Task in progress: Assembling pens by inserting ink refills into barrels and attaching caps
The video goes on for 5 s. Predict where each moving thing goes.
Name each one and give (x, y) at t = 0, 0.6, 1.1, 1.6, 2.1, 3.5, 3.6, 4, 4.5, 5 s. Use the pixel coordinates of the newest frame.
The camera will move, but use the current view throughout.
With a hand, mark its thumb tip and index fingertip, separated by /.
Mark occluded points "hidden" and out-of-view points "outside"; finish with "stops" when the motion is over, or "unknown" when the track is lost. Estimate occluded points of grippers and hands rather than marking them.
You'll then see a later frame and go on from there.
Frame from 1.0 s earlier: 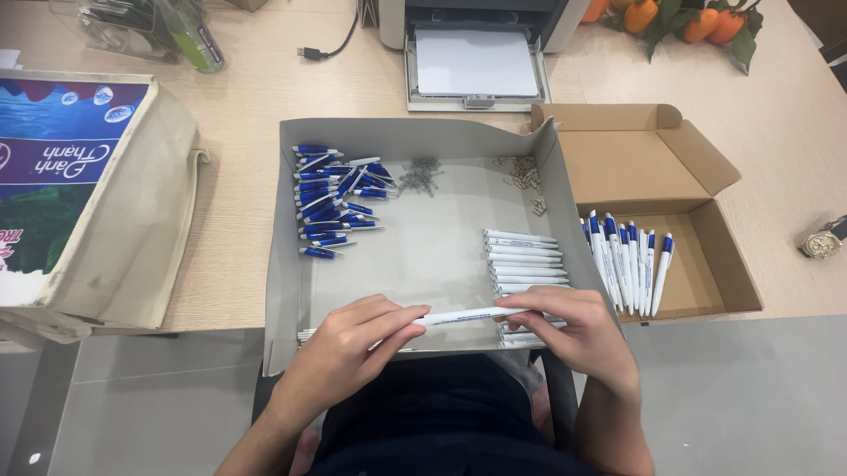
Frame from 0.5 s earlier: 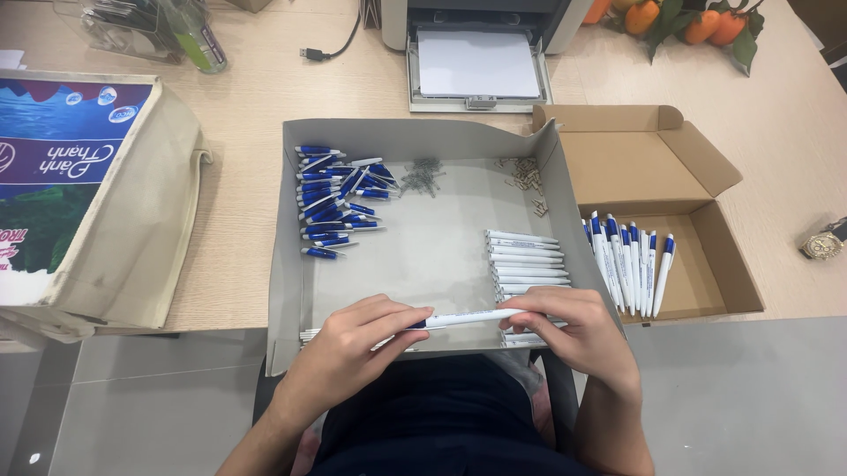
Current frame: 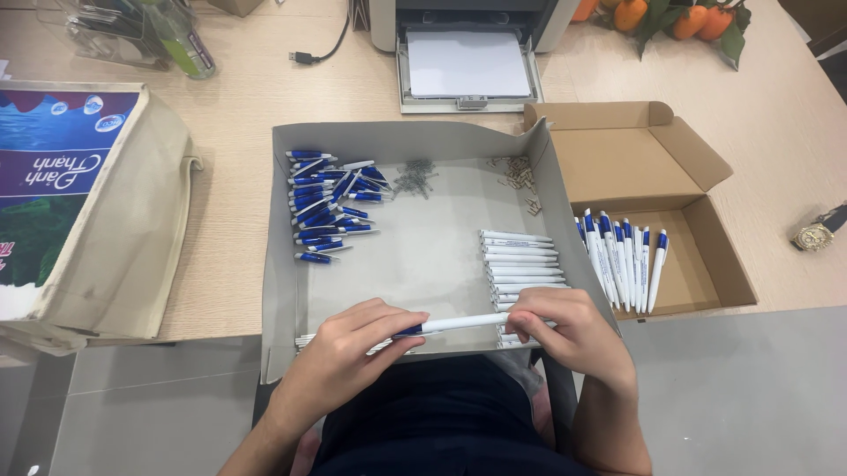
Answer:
left hand: (420, 342)/(425, 319) (416, 338)/(423, 313) (410, 336)/(425, 314) (409, 333)/(419, 304) (416, 334)/(419, 307) (416, 335)/(419, 308) (415, 334)/(418, 309) (413, 330)/(419, 309) (409, 331)/(414, 306) (413, 332)/(419, 311)
right hand: (514, 312)/(519, 337) (503, 327)/(494, 292) (506, 317)/(500, 304) (508, 315)/(503, 302) (510, 316)/(504, 306) (511, 309)/(509, 319) (508, 310)/(506, 309) (509, 311)/(510, 304) (504, 314)/(501, 307) (514, 307)/(517, 334)

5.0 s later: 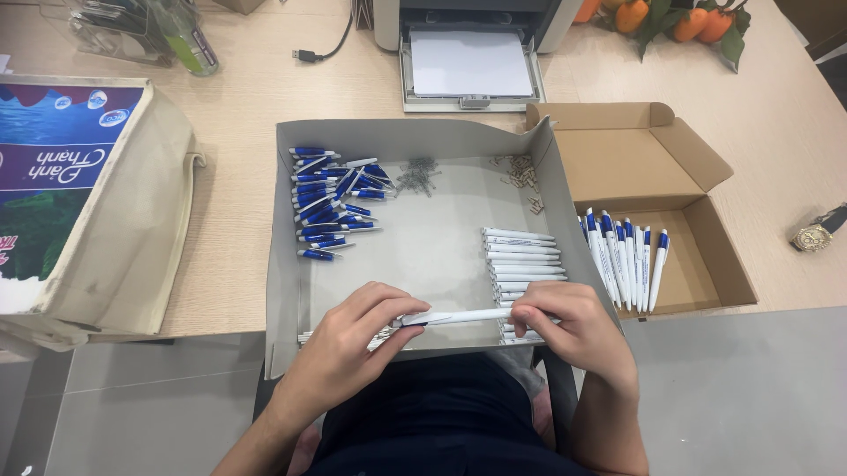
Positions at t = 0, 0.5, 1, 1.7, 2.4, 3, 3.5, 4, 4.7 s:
white pen with blue cap: (462, 316) (463, 312) (464, 313) (467, 316) (466, 311) (460, 320) (475, 321) (544, 295) (608, 233)
left hand: (418, 329)/(425, 308) (420, 330)/(420, 303) (419, 329)/(421, 306) (421, 331)/(423, 310) (422, 339)/(426, 309) (415, 337)/(422, 311) (436, 329)/(434, 291) (440, 341)/(451, 286) (337, 312)/(342, 292)
right hand: (518, 304)/(520, 332) (509, 312)/(510, 306) (510, 311)/(512, 303) (518, 306)/(523, 333) (514, 309)/(512, 299) (505, 325)/(497, 316) (487, 341)/(466, 307) (538, 305)/(510, 271) (599, 225)/(586, 201)

